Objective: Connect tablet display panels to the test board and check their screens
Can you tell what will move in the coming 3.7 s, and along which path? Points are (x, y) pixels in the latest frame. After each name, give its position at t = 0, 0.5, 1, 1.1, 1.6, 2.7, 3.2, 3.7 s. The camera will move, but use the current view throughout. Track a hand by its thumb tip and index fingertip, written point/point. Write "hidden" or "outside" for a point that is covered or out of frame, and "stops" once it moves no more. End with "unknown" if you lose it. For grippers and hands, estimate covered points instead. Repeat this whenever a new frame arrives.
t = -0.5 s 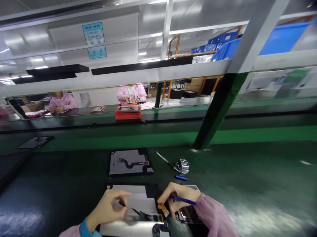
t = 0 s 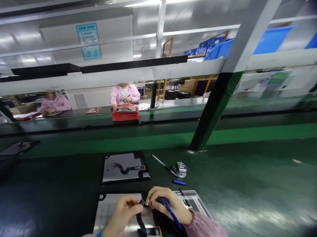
blue pen: (171, 212) (168, 216) (166, 216) (166, 215) (167, 218) (192, 211) (197, 211) (193, 213)
tablet display panel with black ribbon cable: (126, 216) (127, 218) (128, 218) (128, 217) (128, 218) (130, 219) (132, 219) (135, 219)
orange test board flex cable: (148, 202) (149, 206) (149, 204) (148, 204) hidden (164, 205) stops
left hand: (145, 205)/(141, 205) (146, 205)/(143, 209) (148, 208)/(146, 212) (149, 210)/(146, 213) (147, 208)/(145, 213) (133, 226)/(132, 206) unknown
right hand: (150, 202)/(151, 207) (149, 202)/(151, 209) (148, 201)/(151, 209) (148, 198)/(150, 208) (148, 202)/(151, 211) (177, 190)/(174, 187) (188, 199)/(180, 192) (186, 200)/(177, 190)

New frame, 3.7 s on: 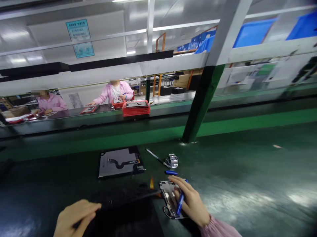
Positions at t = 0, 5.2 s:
tablet display panel with black ribbon cable: (126, 207) (133, 191)
left hand: (92, 213)/(99, 207) (91, 187)/(112, 187)
right hand: (175, 188)/(167, 179) (167, 191)/(169, 188)

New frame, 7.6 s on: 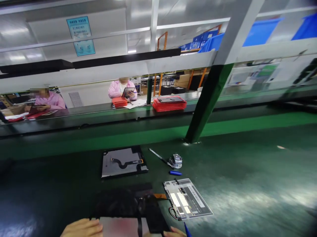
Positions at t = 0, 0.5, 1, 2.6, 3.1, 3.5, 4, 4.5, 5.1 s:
blue pen: hidden (187, 234) (187, 232) (183, 193) (187, 192) (190, 191) (194, 190) (186, 196) (178, 203)
tablet display panel with black ribbon cable: (126, 201) (126, 201) (126, 201) (126, 201) (126, 201) (126, 201) (133, 201) hidden hidden
orange test board flex cable: (159, 196) (159, 196) (159, 196) (164, 193) (166, 192) (168, 191) (170, 189) (163, 193) (154, 197)

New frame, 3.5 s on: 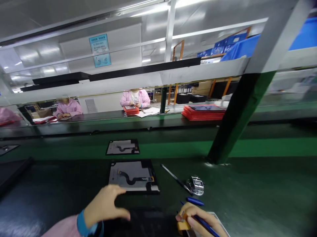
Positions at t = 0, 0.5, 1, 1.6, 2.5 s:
blue pen: (217, 234) (223, 234) outside outside outside
tablet display panel with black ribbon cable: (141, 224) (138, 235) hidden hidden outside
orange test board flex cable: (185, 228) (188, 226) (178, 232) (166, 234) outside
left hand: (129, 215)/(126, 190) (115, 229)/(122, 222) unknown

